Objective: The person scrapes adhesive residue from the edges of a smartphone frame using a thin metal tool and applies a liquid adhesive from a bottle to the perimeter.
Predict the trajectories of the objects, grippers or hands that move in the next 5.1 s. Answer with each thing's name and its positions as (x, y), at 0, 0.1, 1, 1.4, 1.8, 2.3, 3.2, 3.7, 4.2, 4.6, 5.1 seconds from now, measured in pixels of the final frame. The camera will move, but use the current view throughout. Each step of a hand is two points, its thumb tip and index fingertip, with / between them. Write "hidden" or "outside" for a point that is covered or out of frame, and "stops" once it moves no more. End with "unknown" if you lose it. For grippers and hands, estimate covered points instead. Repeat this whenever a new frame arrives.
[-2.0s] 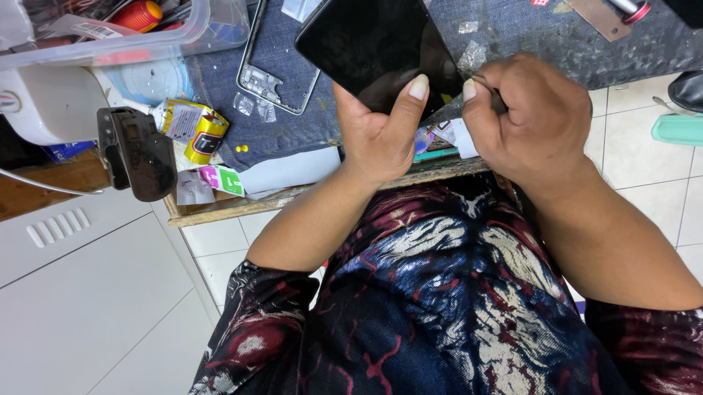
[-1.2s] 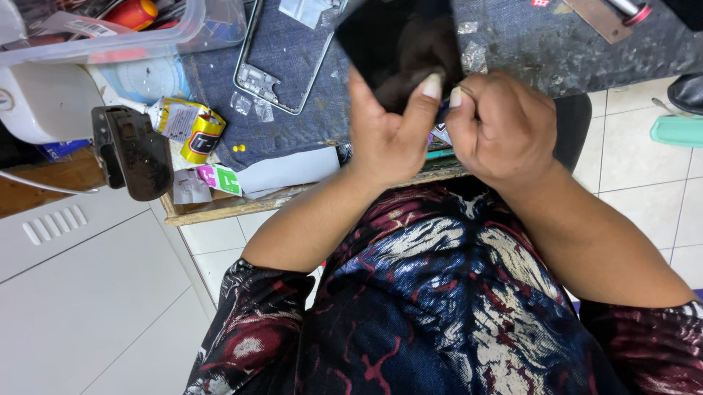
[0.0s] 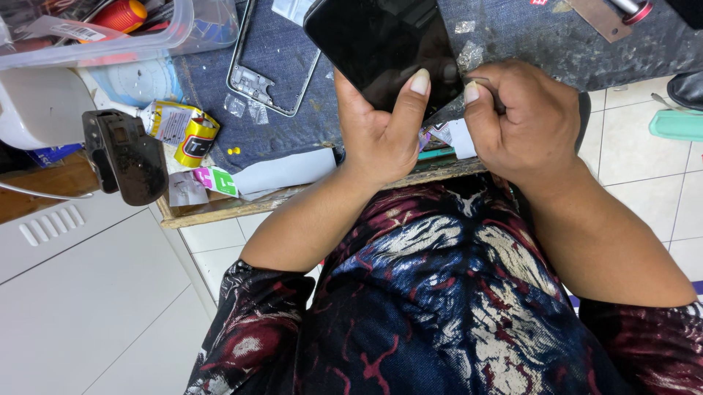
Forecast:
black smartphone: (381, 46) (379, 46) (392, 46) (457, 6) outside outside stops
thin flat metal pry tool: (489, 90) (489, 90) (479, 80) (561, 84) (577, 73) (543, 78) (481, 79) (452, 62) (452, 60) (464, 60) (464, 76)
white precision screwdriver with red cap: (625, 5) (625, 5) (625, 5) (625, 5) (625, 5) (625, 5) (625, 5) outside outside stops
pink tweezers: hidden hidden hidden outside outside outside outside outside outside (559, 39) (524, 68)
left hand: (421, 82)/(379, 42) (419, 82)/(378, 42) (426, 82)/(388, 40) (436, 42)/(436, 10) (431, 11)/outside (510, 85)/(502, 76) (468, 88)/(473, 74) (438, 65)/(446, 60) (440, 63)/(446, 56) (447, 69)/(459, 41) (467, 78)/(476, 48)
right hand: (476, 88)/(477, 85) (477, 86)/(478, 84) (472, 78)/(476, 82) (555, 88)/(574, 80) (595, 75)/(623, 60) (573, 96)/(599, 84) (491, 114)/(495, 105) outside outside (554, 33)/(525, 24) (529, 71)/(507, 56)

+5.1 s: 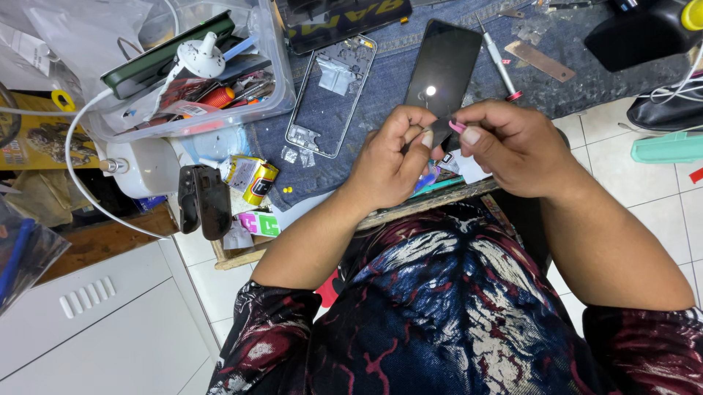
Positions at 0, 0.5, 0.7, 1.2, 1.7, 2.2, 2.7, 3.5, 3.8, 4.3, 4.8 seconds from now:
black smartphone: (440, 79) (440, 79) (440, 79) (440, 79) (440, 79) (440, 79) (440, 79) (443, 86) (425, 66) (395, 63) (383, 64)
thin flat metal pry tool: (426, 138) (436, 131) (426, 139) (432, 139) (429, 146) (423, 162) (493, 219) (529, 134) (547, 108) (512, 78) (511, 72)
pink tweezers: (458, 127) (445, 119) (525, 57) (448, 124) (451, 120) (509, 28) (516, 55) stops
left hand: (428, 140)/(431, 120) (440, 130)/(442, 125) (429, 133)/(432, 129) (436, 138)/(443, 127) (426, 141)/(442, 135) (424, 144)/(435, 125) (469, 195)/(474, 189) (436, 114)/(409, 80) (439, 86)/(417, 58) (428, 93)/(429, 86) (415, 81)/(420, 75)
right hand: (469, 131)/(454, 124) (456, 124)/(456, 119) (508, 77)/(512, 88) (456, 129)/(454, 124) (468, 127)/(473, 117) (513, 53)/(523, 35) (461, 235)/(487, 203) (507, 138)/(502, 127) (504, 114)/(512, 108) (489, 93)/(506, 85) (492, 84)/(505, 75)

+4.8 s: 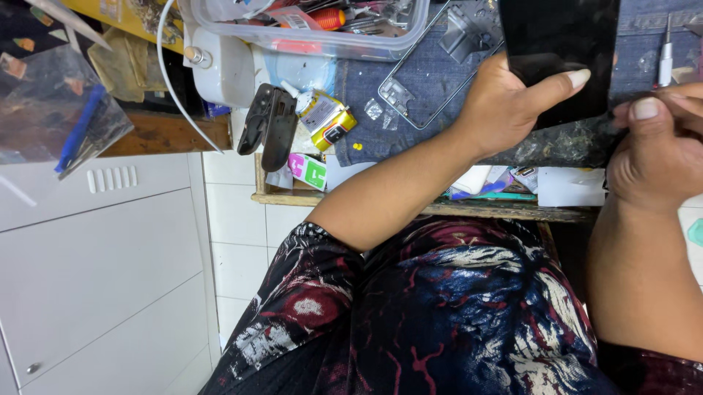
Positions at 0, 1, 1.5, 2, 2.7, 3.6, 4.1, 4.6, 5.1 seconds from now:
black smartphone: (560, 49) (586, 50) (586, 56) (566, 56) (527, 52) (528, 60) (519, 50) (526, 60) (543, 59)
thin flat metal pry tool: (676, 104) (659, 127) (653, 129) (644, 125) (630, 119) (648, 117) (637, 123) (671, 94) (661, 107)
left hand: (580, 81)/(586, 76) (568, 80)/(585, 68) (567, 83)/(583, 71) (563, 80)/(577, 69) (552, 78)/(559, 72) (553, 80)/(558, 66) (553, 87)/(560, 84) (557, 85)/(562, 85) (561, 90)/(565, 72)
right hand: (646, 110)/(664, 105) (603, 106)/(628, 106) (603, 103)/(626, 105) (598, 103)/(620, 105) (593, 96)/(610, 99) (598, 102)/(599, 103) (593, 94)/(590, 96) (600, 93)/(594, 101) outside

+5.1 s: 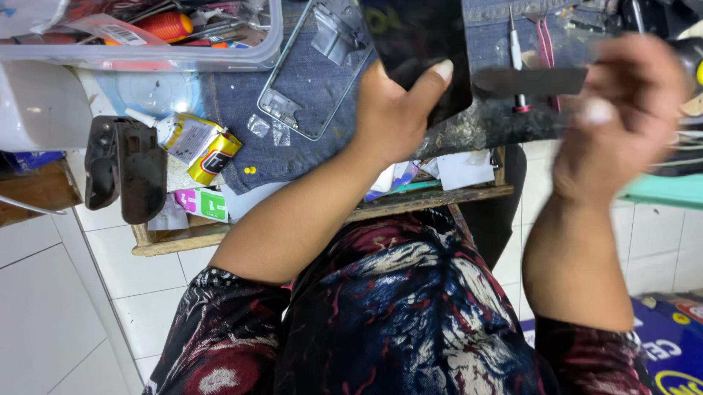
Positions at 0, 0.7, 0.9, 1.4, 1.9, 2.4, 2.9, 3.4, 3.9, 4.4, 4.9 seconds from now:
black smartphone: (423, 46) (441, 48) (453, 55) (448, 53) (456, 56) (442, 64) (445, 72) (442, 67) stops
thin flat metal pry tool: (536, 81) (480, 81) (480, 82) (480, 84) (480, 86) (538, 92) (499, 122) (494, 115) (493, 113) (491, 100) (486, 102)
left hand: (448, 70)/(448, 51) (459, 83)/(463, 69) (465, 88)/(469, 77) (465, 89)/(467, 78) (467, 96)/(472, 74) (449, 69)/(464, 51) (457, 81)/(474, 70) (460, 87)/(476, 76) (462, 87)/(472, 81) stops
right hand: (572, 99)/(603, 46) (482, 93)/(494, 99) (482, 101)/(495, 110) (479, 101)/(489, 109) (494, 82)/(498, 94) (543, 98)/(532, 85) (497, 124)/(498, 119) (498, 119)/(506, 126) (495, 116)/(502, 125) (500, 111)/(501, 117) (492, 110)/(493, 116)

